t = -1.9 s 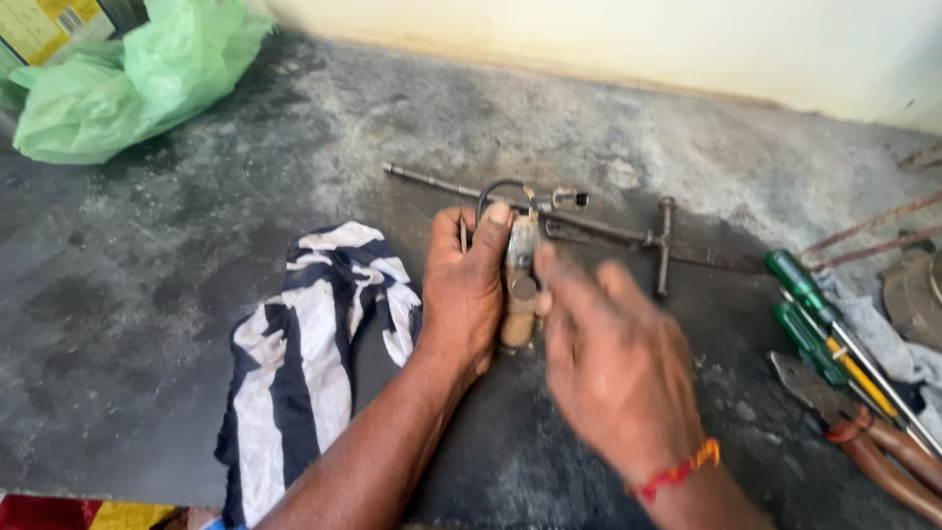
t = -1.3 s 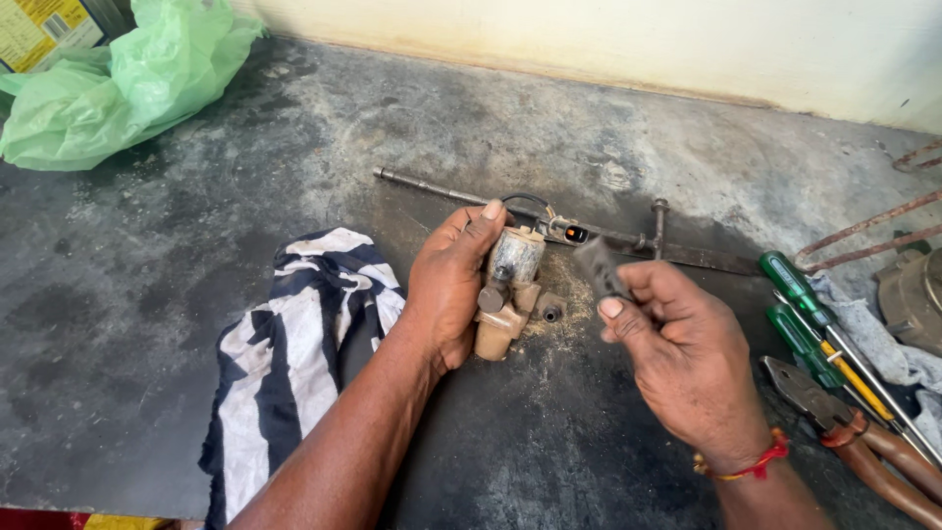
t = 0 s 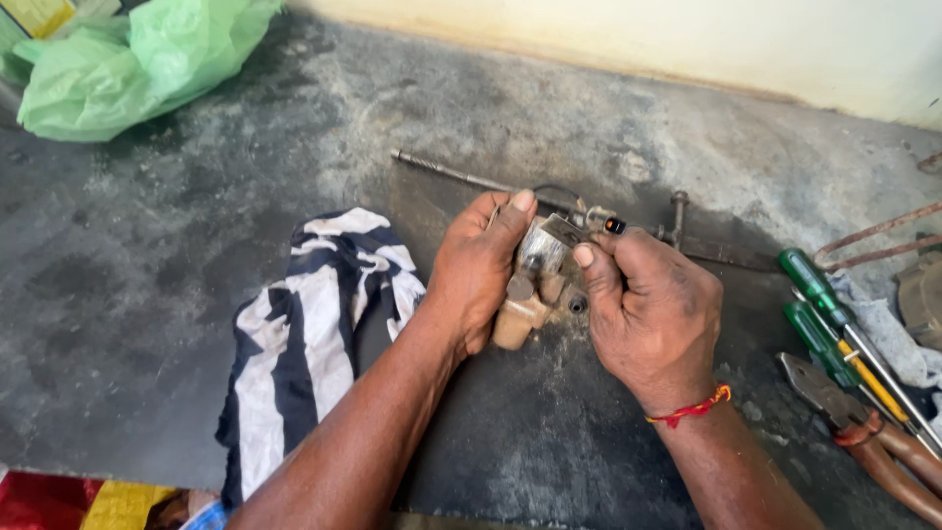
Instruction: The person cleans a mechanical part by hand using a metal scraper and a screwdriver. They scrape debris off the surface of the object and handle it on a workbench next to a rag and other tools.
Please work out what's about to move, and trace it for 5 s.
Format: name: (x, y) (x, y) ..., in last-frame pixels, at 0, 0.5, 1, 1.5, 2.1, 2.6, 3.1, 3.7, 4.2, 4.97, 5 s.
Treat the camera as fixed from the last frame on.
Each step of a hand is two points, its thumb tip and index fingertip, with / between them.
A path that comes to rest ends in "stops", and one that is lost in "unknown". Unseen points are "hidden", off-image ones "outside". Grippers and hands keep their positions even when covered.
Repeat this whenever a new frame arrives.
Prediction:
flat hacksaw blade scraper: (568, 236) (577, 278) (687, 316) (692, 226) (654, 248) (671, 231) (705, 237) (698, 236) (694, 235) (703, 224) (706, 223)
left hand: (526, 198)/(541, 212) (522, 195)/(538, 217) (503, 191)/(526, 212) (513, 193)/(541, 218) (503, 194)/(531, 213) (527, 195)/(553, 212) stops
right hand: (578, 249)/(600, 258) (591, 295)/(594, 291) (697, 297)/(667, 253) (678, 256)/(658, 254) (611, 269)/(624, 235) (600, 261)/(624, 232) (602, 255)/(630, 238) (601, 253)/(621, 236) stops

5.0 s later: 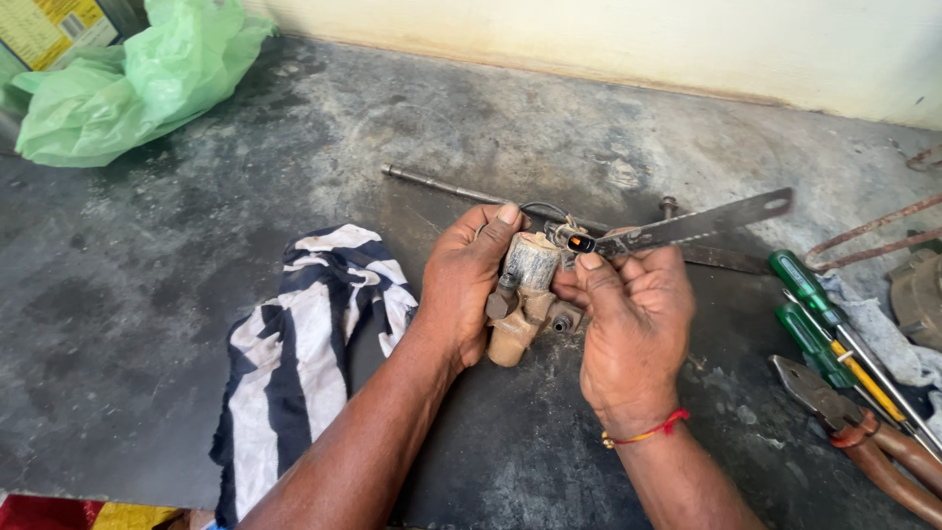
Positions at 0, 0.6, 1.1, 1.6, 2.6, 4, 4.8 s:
flat hacksaw blade scraper: (686, 227) (672, 231) (668, 227) (634, 274) (645, 264) (662, 232) (682, 217)
right hand: (586, 259)/(605, 244) (577, 261)/(607, 237) (566, 260)/(598, 240) (553, 277)/(563, 261) (561, 269)/(572, 257) (561, 273)/(575, 256) (603, 258)/(603, 250)

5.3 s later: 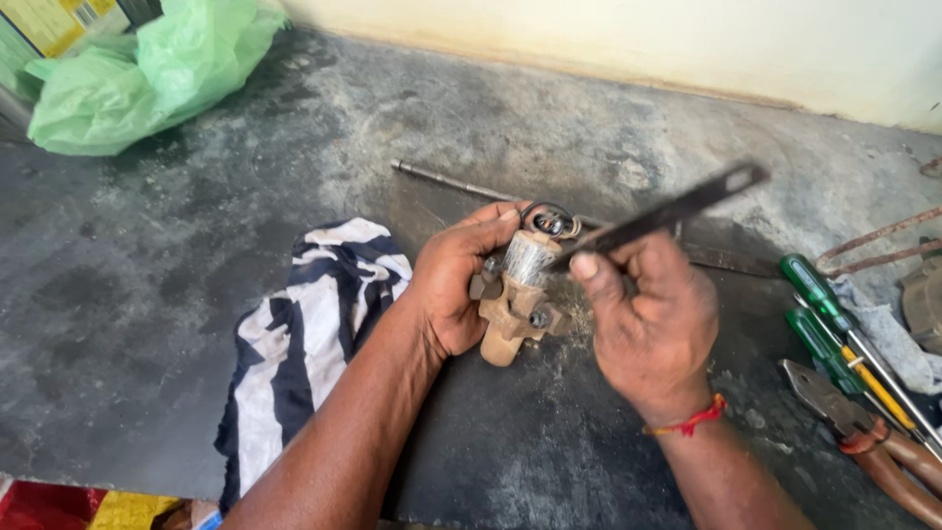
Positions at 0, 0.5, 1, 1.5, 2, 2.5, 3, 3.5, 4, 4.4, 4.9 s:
flat hacksaw blade scraper: (658, 218) (662, 210) (661, 195) (638, 245) (665, 223) (679, 209) (615, 245) (636, 256) (659, 265) (614, 264) (686, 258)
right hand: (580, 256)/(588, 259) (586, 250)/(591, 255) (574, 250)/(578, 255) (576, 265)/(579, 254) (581, 255)/(587, 245) (592, 262)/(597, 258) (554, 277)/(567, 274) (567, 279)/(575, 266) (581, 285)/(589, 274) (562, 282)/(571, 270) (606, 277)/(621, 268)

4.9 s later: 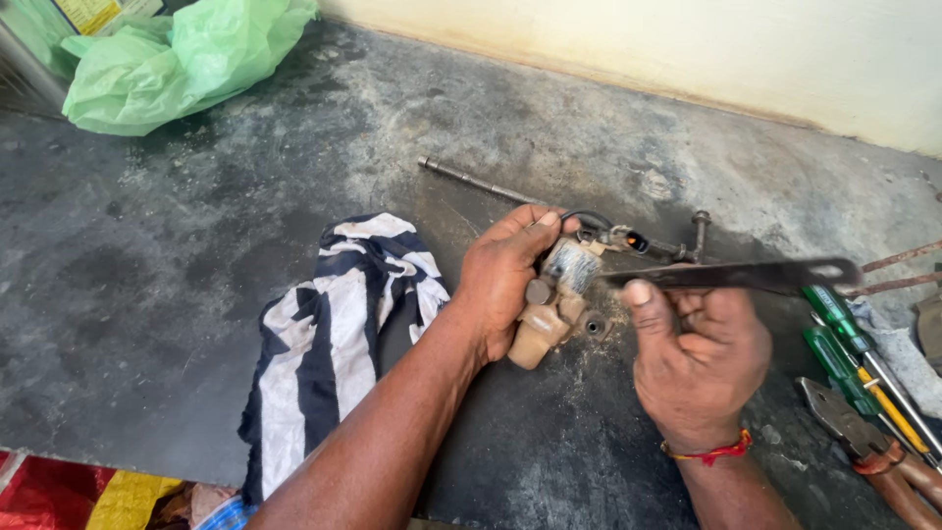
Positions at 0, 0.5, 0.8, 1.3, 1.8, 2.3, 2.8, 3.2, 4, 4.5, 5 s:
dirty metal solenoid valve with wire connector: (555, 302) (566, 307) (574, 307) (589, 301) (597, 300) (598, 297) (584, 307) (596, 301) (608, 304) (610, 302) (601, 297)
flat hacksaw blade scraper: (724, 275) (667, 366) (669, 349) (662, 321) (707, 301) (729, 301) (717, 300) (744, 295) (781, 275) (783, 255) (766, 234)
left hand: (555, 217)/(577, 227) (561, 232)/(572, 233) (565, 234)/(571, 233) (576, 237)/(572, 229) (583, 238)/(577, 227) (588, 235)/(580, 235) (570, 225)/(571, 249) (583, 223)/(585, 234) (629, 360)/(615, 196) (630, 357)/(624, 189) (620, 354)/(604, 205)
right hand: (641, 289)/(656, 281) (600, 290)/(607, 274) (614, 303)/(618, 287) (623, 288)/(624, 281) (634, 273)/(643, 259) (636, 281)/(649, 272) (639, 280)/(651, 273) (650, 279)/(662, 261) (679, 281)/(693, 268) (692, 271)/(708, 262) (679, 259)/(694, 247)

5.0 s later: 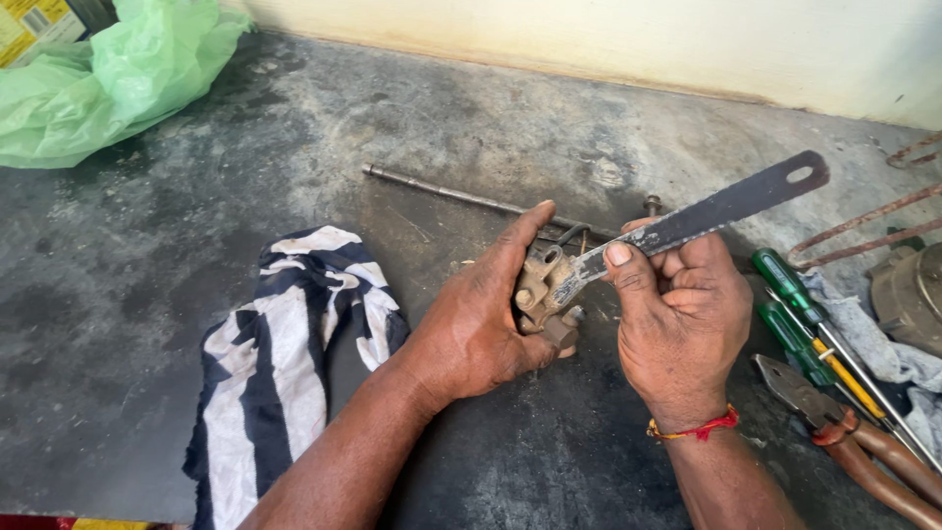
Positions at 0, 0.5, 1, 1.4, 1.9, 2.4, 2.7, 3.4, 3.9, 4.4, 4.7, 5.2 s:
flat hacksaw blade scraper: (698, 218) (661, 211) (662, 194) (614, 211) (618, 205) (647, 210) (629, 200) (608, 234) (614, 236) (627, 244) (677, 238) (668, 270)
right hand: (618, 249)/(633, 236) (588, 244)/(598, 231) (596, 243)/(606, 232) (566, 265)/(571, 259) (564, 271)/(579, 267) (575, 258)/(593, 250) (554, 264)/(571, 258) (555, 287)/(570, 280) (554, 289)/(571, 290) (565, 291)/(580, 289) (583, 276)/(595, 263) (586, 296)/(594, 275)

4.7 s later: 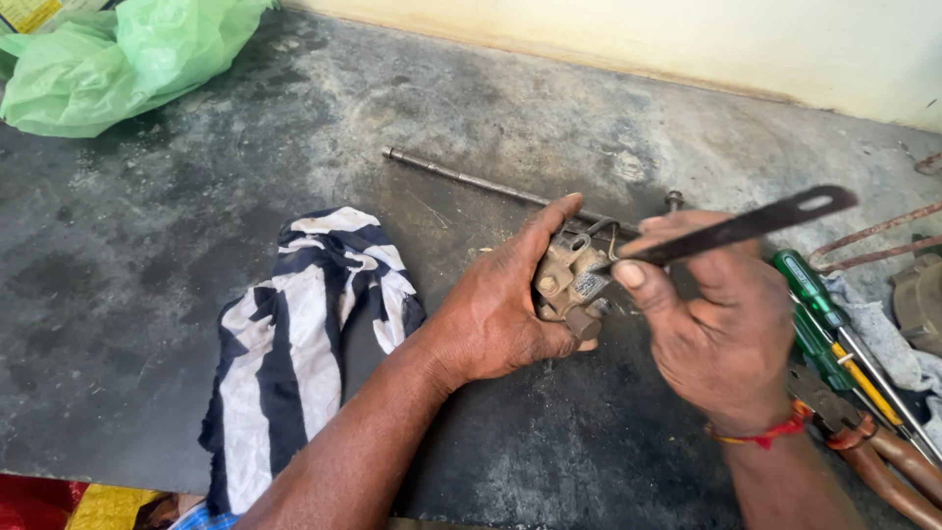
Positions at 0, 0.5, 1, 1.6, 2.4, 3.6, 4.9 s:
flat hacksaw blade scraper: (724, 233) (707, 267) (709, 267) (735, 204) (721, 203) (695, 184) (716, 188)
right hand: (620, 268)/(632, 255) (617, 289)/(627, 268) (642, 295)/(662, 271) (653, 236)/(673, 220) (642, 236)/(656, 225) (625, 225)/(633, 213) (629, 242)/(643, 238)

